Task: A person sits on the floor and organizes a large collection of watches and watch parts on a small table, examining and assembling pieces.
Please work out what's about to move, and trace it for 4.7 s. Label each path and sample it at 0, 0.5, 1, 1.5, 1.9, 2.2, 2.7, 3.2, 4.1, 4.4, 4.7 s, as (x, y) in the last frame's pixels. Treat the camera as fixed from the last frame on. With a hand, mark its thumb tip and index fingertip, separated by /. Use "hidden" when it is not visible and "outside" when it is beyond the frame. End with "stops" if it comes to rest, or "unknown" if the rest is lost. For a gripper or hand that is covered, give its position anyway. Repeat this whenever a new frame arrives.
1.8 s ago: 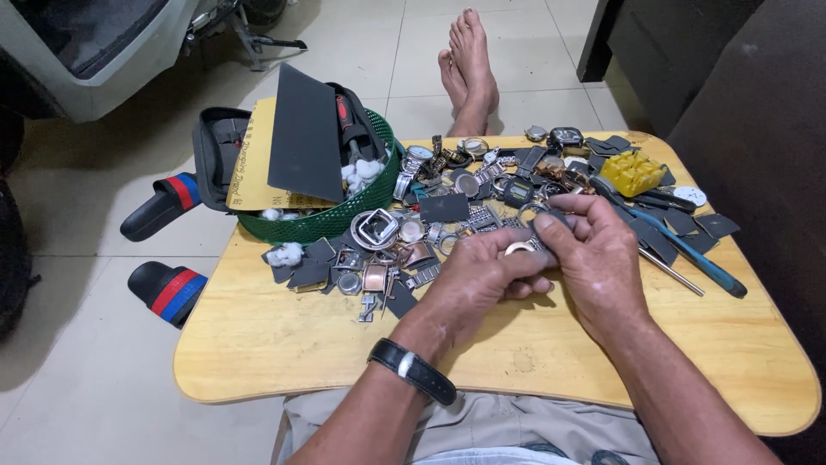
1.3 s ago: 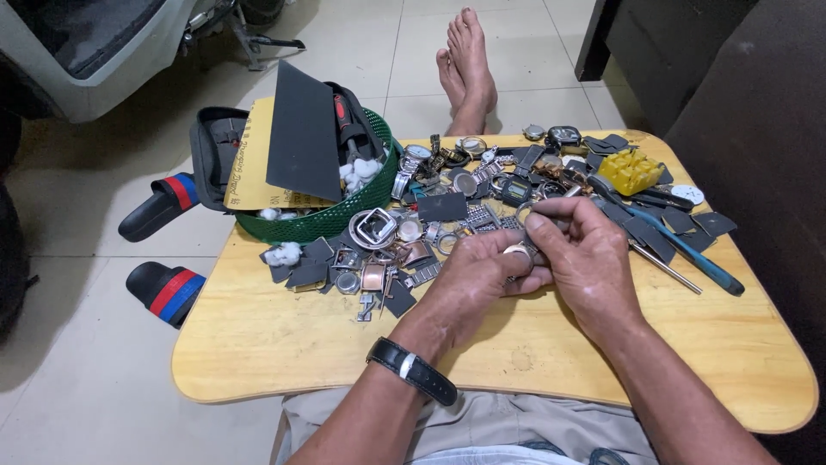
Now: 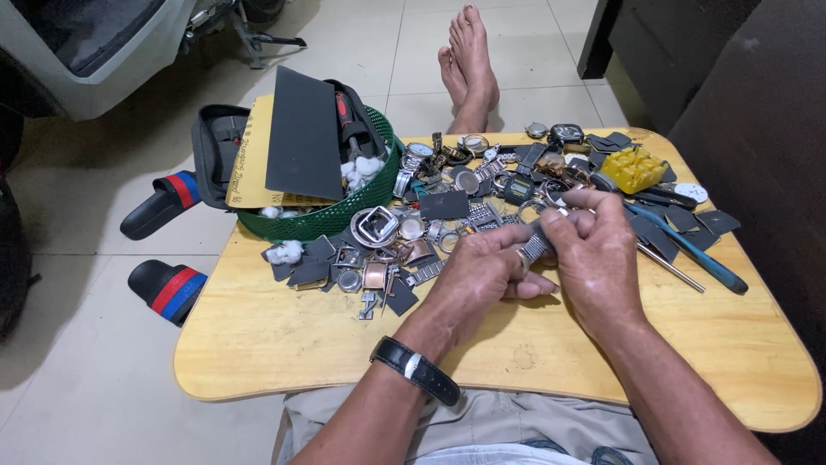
small dark sandpaper piece: (545, 232) (524, 252) (545, 228) (529, 250) (531, 251) (539, 236) (537, 234) (531, 235) (531, 251) (539, 235) (547, 228)
right hand: (551, 214)/(571, 197) (510, 234)/(544, 200) (554, 208)/(573, 196) (527, 227)/(556, 198) (536, 225)/(563, 196) (541, 221)/(569, 200) (539, 218)/(565, 197) (532, 220)/(561, 198) (534, 227)/(557, 197) (539, 221)/(564, 200) (554, 211)/(579, 198)

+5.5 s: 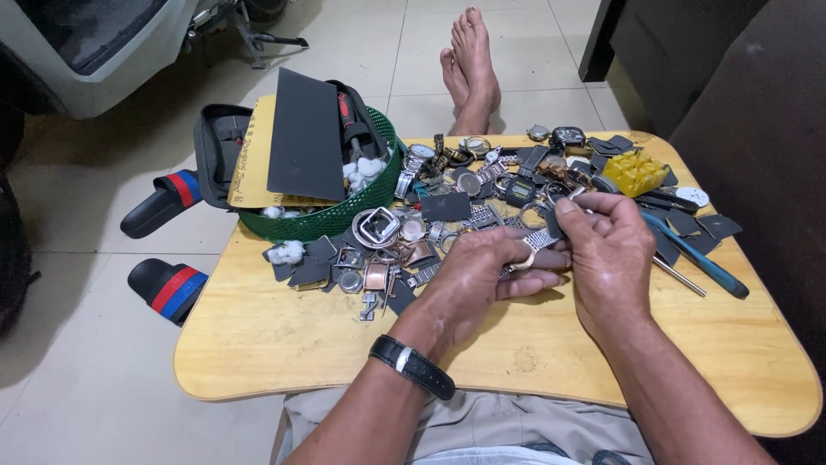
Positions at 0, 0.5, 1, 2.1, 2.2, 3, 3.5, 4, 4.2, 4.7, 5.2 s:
silver watch case with metal link band: (529, 252) (515, 249) (537, 247) (549, 249) (542, 242) (534, 254) (543, 245) (545, 237) (543, 243) (536, 251) (548, 244)
small dark sandpaper piece: (556, 223) (528, 236) (538, 231) (556, 236) (550, 242) (542, 241) (554, 226) (560, 234) (550, 231) (541, 251) (557, 226)
left hand: (523, 253)/(540, 235) (516, 220)/(526, 214) (534, 250)/(538, 255) (531, 248)/(530, 246) (529, 240)/(523, 244) (524, 240)/(537, 256) (534, 249)/(542, 269) (524, 241)/(540, 260) (533, 245)/(545, 261) (518, 247)/(534, 258) (531, 249)/(545, 263)
right hand: (566, 201)/(584, 196) (527, 213)/(544, 206) (551, 211)/(564, 202) (554, 212)/(561, 208) (548, 217)/(559, 210) (540, 218)/(562, 203) (559, 204)/(576, 198) (555, 210)/(568, 202) (551, 207)/(573, 199) (536, 225)/(561, 205) (568, 203)/(582, 199)

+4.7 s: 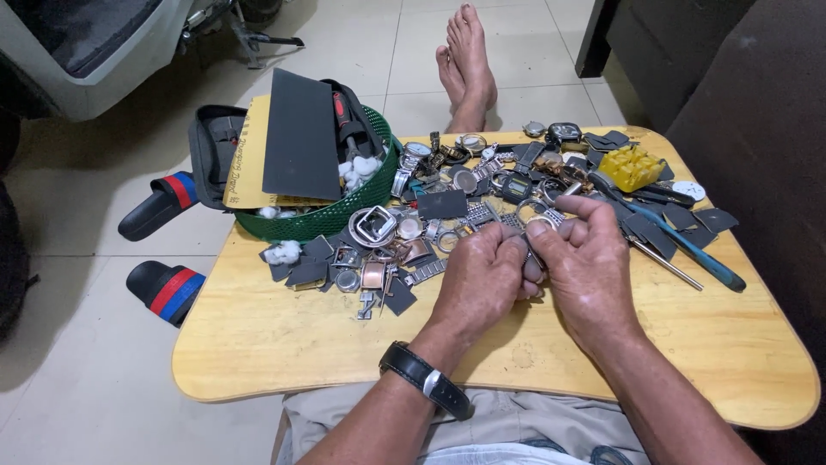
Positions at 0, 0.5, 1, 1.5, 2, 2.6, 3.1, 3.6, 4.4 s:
small dark sandpaper piece: (538, 248) (554, 223) (547, 229) (544, 235) (536, 242) (544, 230) (561, 231) (544, 247) (555, 234)
left hand: (516, 244)/(532, 256) (528, 246)/(542, 260) (519, 244)/(535, 258) (517, 243)/(533, 258) (514, 242)/(531, 257) (517, 244)/(533, 260) (542, 248)/(543, 262) (521, 244)/(533, 265) (522, 241)/(532, 244)
right hand: (533, 223)/(558, 202) (565, 200)/(579, 196) (548, 212)/(568, 202) (548, 214)/(573, 202) (536, 218)/(568, 202) (543, 212)/(568, 199) (565, 205)/(581, 197) (538, 221)/(564, 202) (561, 210)/(576, 198)

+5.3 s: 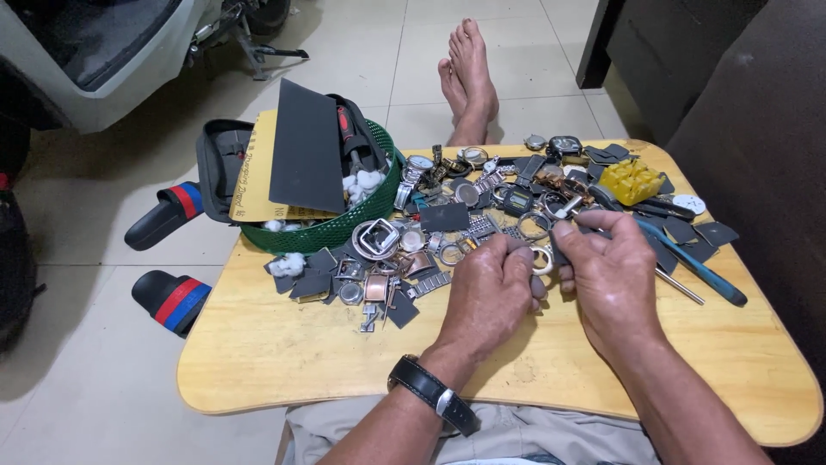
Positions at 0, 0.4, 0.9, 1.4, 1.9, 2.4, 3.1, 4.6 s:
small dark sandpaper piece: (559, 249) (570, 236) (547, 255) (559, 243) (556, 246) (553, 245) (555, 235) (541, 253)
left hand: (527, 253)/(540, 261) (550, 269)/(550, 243) (519, 245)/(532, 266) (522, 256)/(538, 271) (528, 256)/(541, 281) (524, 254)/(544, 275) (522, 263)/(536, 268) (511, 250)/(524, 248)
right hand: (561, 225)/(579, 216) (578, 215)/(590, 211) (543, 230)/(557, 220) (559, 219)/(569, 211) (551, 228)/(572, 217) (552, 223)/(573, 215) (551, 215)/(557, 210) (532, 234)/(556, 213)

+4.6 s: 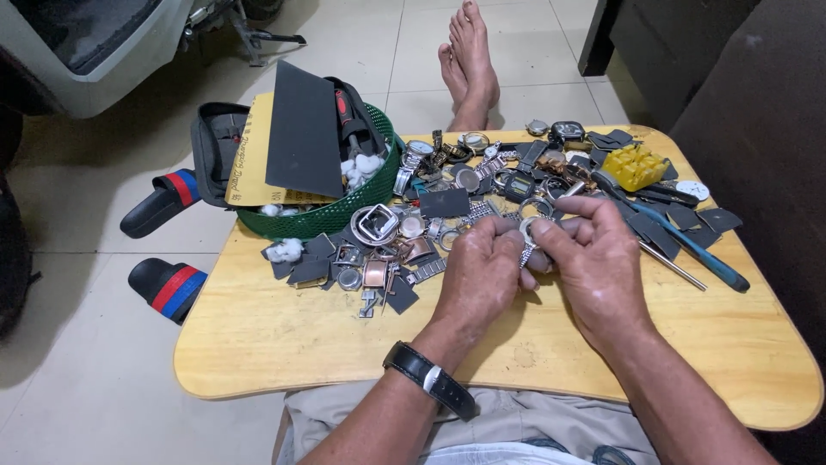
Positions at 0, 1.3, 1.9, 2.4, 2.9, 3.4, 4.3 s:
small dark sandpaper piece: (542, 240) (541, 227) (531, 229) (545, 231) (542, 236) (542, 230) (550, 224)
left hand: (512, 237)/(525, 234) (528, 242)/(536, 246) (523, 252)/(540, 257) (527, 252)/(538, 258) (530, 254)/(541, 267) (516, 246)/(531, 251) (523, 250)/(539, 251)
right hand: (533, 220)/(558, 200) (540, 207)/(560, 204) (533, 216)/(546, 207) (537, 213)/(547, 196) (533, 220)/(546, 205) (533, 219)/(544, 200) (546, 208)/(561, 199)

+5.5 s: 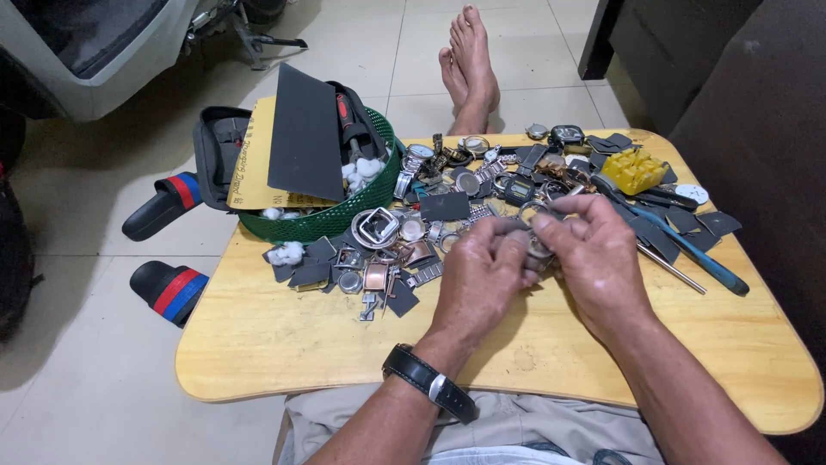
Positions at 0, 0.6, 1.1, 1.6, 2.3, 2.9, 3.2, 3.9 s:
silver watch case with metal link band: (536, 245) (536, 245) (521, 250) (522, 249) (527, 240) (492, 234) (502, 239) (502, 248)
small dark sandpaper piece: (541, 232) (542, 234) (530, 250) (540, 253) (549, 236) (557, 250) (562, 261) (562, 261)
left hand: (516, 238)/(520, 227) (520, 239)/(522, 231) (503, 237)/(507, 228) (494, 231)/(495, 214) (507, 242)/(514, 220) (486, 231)/(484, 220) (499, 231)/(498, 214) (503, 250)/(481, 196)
right hand: (539, 216)/(551, 201) (550, 213)/(560, 203) (533, 231)/(543, 213) (531, 229)/(542, 211) (550, 210)/(565, 205) (552, 228)/(562, 221) (603, 213)/(606, 222) (578, 238)/(575, 239)

